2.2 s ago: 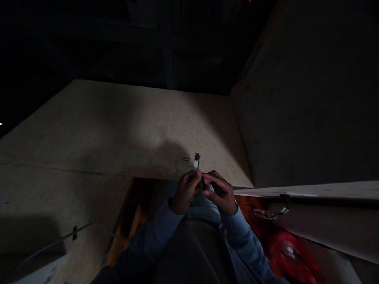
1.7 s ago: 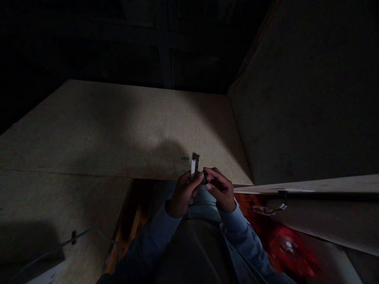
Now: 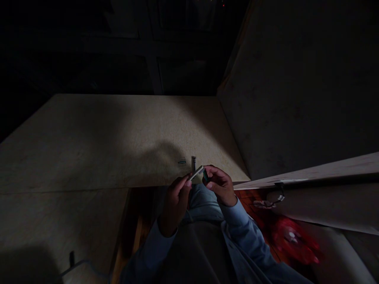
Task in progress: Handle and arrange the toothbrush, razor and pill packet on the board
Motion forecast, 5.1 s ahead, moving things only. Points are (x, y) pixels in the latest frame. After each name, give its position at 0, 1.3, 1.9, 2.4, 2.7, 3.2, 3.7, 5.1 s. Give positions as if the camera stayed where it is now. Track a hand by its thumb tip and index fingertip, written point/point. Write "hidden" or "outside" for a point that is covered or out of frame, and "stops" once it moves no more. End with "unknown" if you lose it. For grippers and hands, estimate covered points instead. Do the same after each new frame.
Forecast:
white slim handle (toothbrush-like): (195, 174) (201, 181) (192, 176) (190, 183) (184, 180) (191, 186) (189, 180) (213, 179)
dark razor head: (205, 177) (208, 173) (203, 176) (201, 174) (196, 178) (198, 176) (200, 181) (238, 174)
left hand: (190, 181)/(196, 179) (196, 189)/(199, 183) (190, 185)/(193, 179) (188, 191)/(193, 183) (183, 187)/(186, 181) (188, 194)/(191, 188) (186, 188)/(188, 184) (218, 173)/(211, 172)
right hand: (206, 185)/(203, 168) (206, 181)/(206, 168) (200, 181)/(202, 167) (199, 181)/(199, 167) (196, 185)/(195, 170) (198, 185)/(195, 169) (202, 189)/(196, 173) (239, 177)/(238, 170)

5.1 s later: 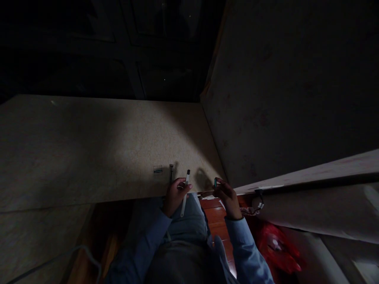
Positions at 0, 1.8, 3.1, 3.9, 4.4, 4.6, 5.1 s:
white slim handle (toothbrush-like): (185, 192) (209, 171) (209, 175) stops
dark razor head: (216, 184) hidden (218, 170) stops
metal razor handle: (171, 174) (171, 174) (171, 174) (173, 172) (178, 178) stops
left hand: (193, 184)/(188, 182) (213, 167)/(208, 160) (147, 180)/(151, 176) (145, 180)/(149, 176) (150, 177)/(154, 173) (158, 174)/(162, 169) (158, 172)/(162, 174)
right hand: (215, 188)/(216, 180) (218, 173)/(218, 171) (163, 194)/(158, 191) (172, 176)/(175, 177) (178, 179)/(180, 180) stops

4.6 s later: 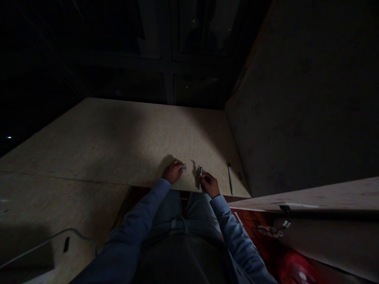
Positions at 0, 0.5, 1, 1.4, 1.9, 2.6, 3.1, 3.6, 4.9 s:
metal razor handle: (200, 177) (200, 177) (200, 176) (200, 177) (200, 177) (207, 185) (212, 178) (211, 179) (212, 182)
small razor cartridge pack: (184, 168) (184, 167) (186, 166) (191, 170) (190, 171) (193, 170) (197, 173) (200, 175) (208, 178)
left hand: (182, 170)/(186, 167) (182, 169)/(186, 170) (186, 164)/(186, 160) (192, 169)/(190, 167) (196, 174)/(191, 169) (191, 171)/(195, 171) (195, 176)/(199, 170) (199, 181)/(202, 169) (206, 185)/(208, 171)
right hand: (200, 177)/(201, 179) (200, 178)/(201, 180) (199, 178)/(201, 181) (200, 179)/(201, 182) (201, 179)/(201, 182) (206, 183)/(205, 183) (214, 181)/(209, 178) (213, 185)/(209, 179) (214, 188)/(209, 181)

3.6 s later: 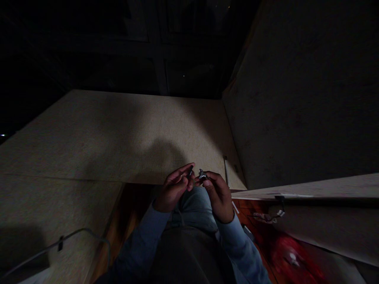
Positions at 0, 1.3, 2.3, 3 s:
small razor cartridge pack: (191, 172) (199, 175) stops
left hand: (189, 180)/(193, 165) (197, 183)/(201, 167) (198, 183)/(202, 169) (200, 184)/(201, 171)

